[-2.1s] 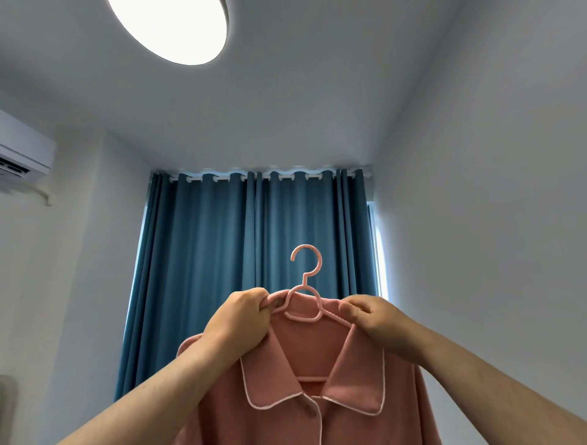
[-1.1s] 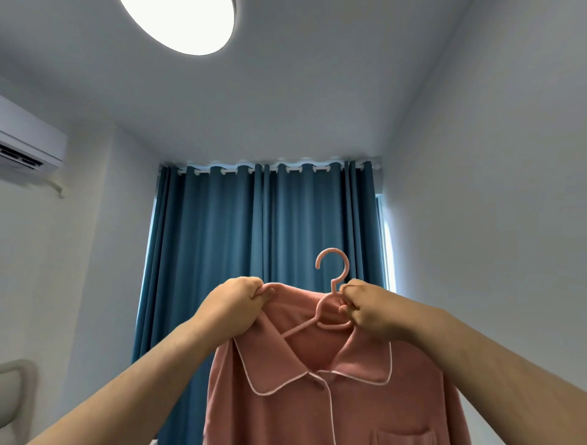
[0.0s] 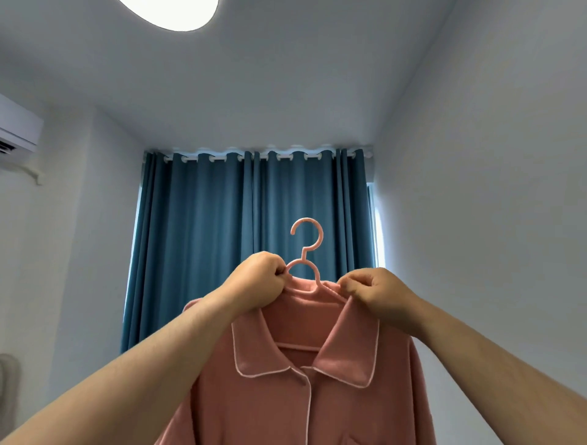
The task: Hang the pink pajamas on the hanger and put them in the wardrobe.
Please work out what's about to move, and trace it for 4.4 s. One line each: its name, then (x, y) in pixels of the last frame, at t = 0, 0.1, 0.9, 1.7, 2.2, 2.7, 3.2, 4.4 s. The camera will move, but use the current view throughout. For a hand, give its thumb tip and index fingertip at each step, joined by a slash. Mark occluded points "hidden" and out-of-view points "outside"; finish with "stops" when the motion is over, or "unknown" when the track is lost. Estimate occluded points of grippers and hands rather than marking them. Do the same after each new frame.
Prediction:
pink pajama top: (305, 378) (297, 377) (298, 368) (290, 376) (297, 423) outside hidden hidden
pink plastic hanger: (303, 273) (294, 267) (300, 265) (286, 281) (287, 289) (142, 359) hidden hidden
left hand: (284, 272)/(276, 284) (277, 267)/(270, 280) (285, 264)/(276, 276) (271, 279)/(264, 290) (271, 288)/(267, 288) (26, 422)/outside unknown
right hand: (338, 285)/(339, 299) (348, 298)/(341, 307) (337, 296)/(319, 277) (322, 308)/(329, 315) (317, 323)/(329, 330) (185, 394)/(219, 389) unknown

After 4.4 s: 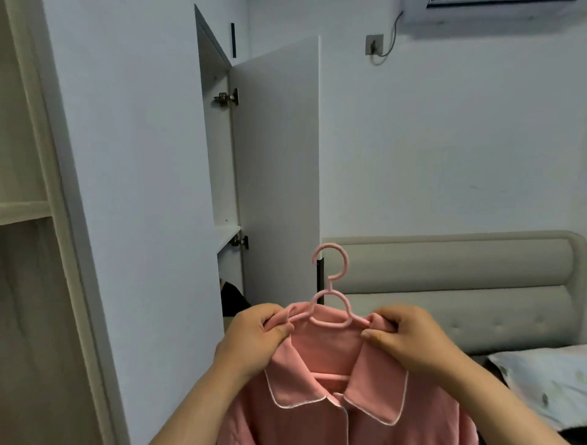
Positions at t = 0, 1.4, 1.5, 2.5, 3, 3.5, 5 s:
pink pajama top: (339, 399) (286, 344) (280, 342) (209, 322) (184, 304) (181, 294) (174, 306)
pink plastic hanger: (330, 304) (275, 273) (271, 277) (236, 288) (213, 275) (207, 273) (197, 282)
left hand: (290, 326)/(289, 327) (258, 288)/(255, 287) (254, 290)/(251, 292) (224, 300)/(229, 295) (200, 283)/(184, 288) (174, 272)/(156, 280) (172, 275)/(158, 278)
right hand: (363, 331)/(375, 333) (290, 284)/(286, 279) (285, 285)/(280, 279) (273, 295)/(277, 298) (247, 279)/(248, 281) (229, 276)/(234, 282) (222, 286)/(219, 294)

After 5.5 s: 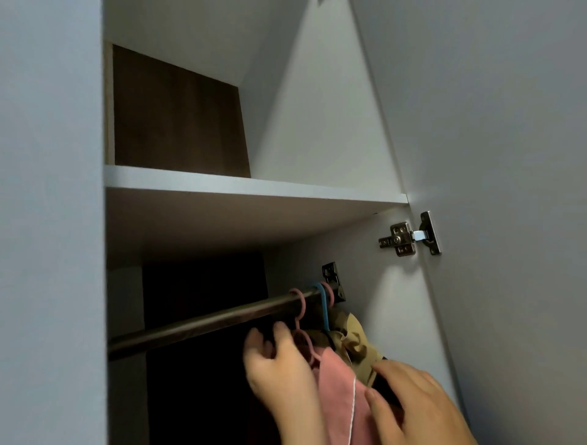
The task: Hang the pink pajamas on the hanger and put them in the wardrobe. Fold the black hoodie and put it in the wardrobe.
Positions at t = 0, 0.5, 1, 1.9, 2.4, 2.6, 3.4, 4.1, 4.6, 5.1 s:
pink pajama top: (341, 404) outside outside outside outside hidden hidden hidden hidden hidden
left hand: (274, 323)/(256, 325) outside outside outside unknown
right hand: (367, 404)/(362, 382) outside/(495, 435) unknown

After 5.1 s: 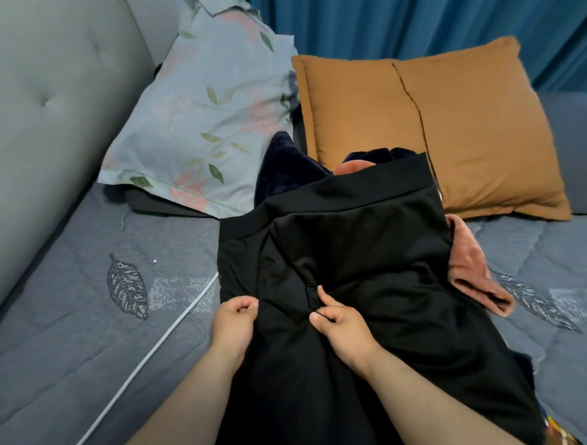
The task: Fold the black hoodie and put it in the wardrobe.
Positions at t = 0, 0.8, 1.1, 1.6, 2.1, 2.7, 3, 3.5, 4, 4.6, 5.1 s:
left hand: (255, 307)/(260, 307) outside/(267, 365) unknown
right hand: (309, 315)/(301, 320) outside unknown

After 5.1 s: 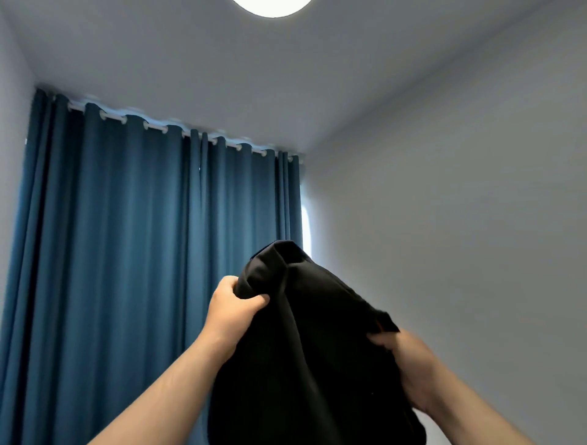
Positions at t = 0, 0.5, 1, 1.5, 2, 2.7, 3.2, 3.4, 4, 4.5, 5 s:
black sweatshirt with teddy bear print: (312, 358) (362, 372) (341, 374) (364, 394) outside outside outside outside outside outside outside
left hand: (266, 296)/(253, 284) (324, 338)/(324, 337) (327, 282)/(334, 291) (291, 298)/(294, 307) (419, 349)/(415, 367) (528, 359)/(517, 373) (531, 346)/(536, 355) (518, 344)/(522, 354) (460, 427)/(465, 430) outside outside
right hand: (366, 343)/(349, 335) (345, 303)/(334, 309) (376, 421)/(366, 395) (455, 385)/(465, 397) outside outside outside outside (551, 413)/(558, 414) outside outside

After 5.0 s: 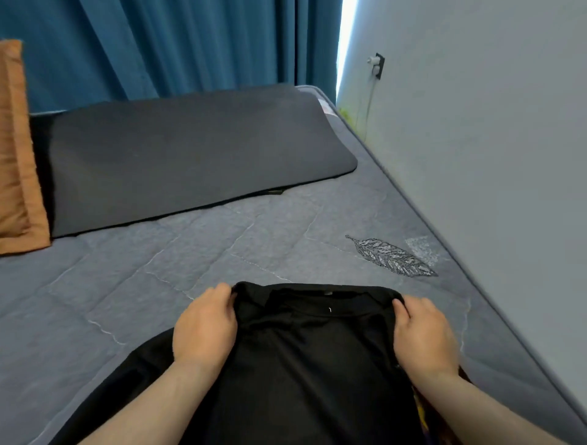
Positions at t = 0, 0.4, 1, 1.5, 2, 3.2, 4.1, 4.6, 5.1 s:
black sweatshirt with teddy bear print: (303, 376) (306, 304) (292, 303) (284, 303) (284, 303) (282, 353) (361, 320) (400, 335) (289, 416)
left hand: (229, 291)/(226, 308) (244, 216)/(239, 221) (243, 209)/(233, 218) (302, 251)/(300, 238) (319, 273)/(298, 243) (465, 347)/(485, 361) outside outside outside
right hand: (399, 302)/(399, 319) (373, 218)/(379, 230) (325, 248)/(338, 223) (335, 259)/(339, 236) (434, 259)/(423, 238) (506, 357)/(501, 334) outside outside outside

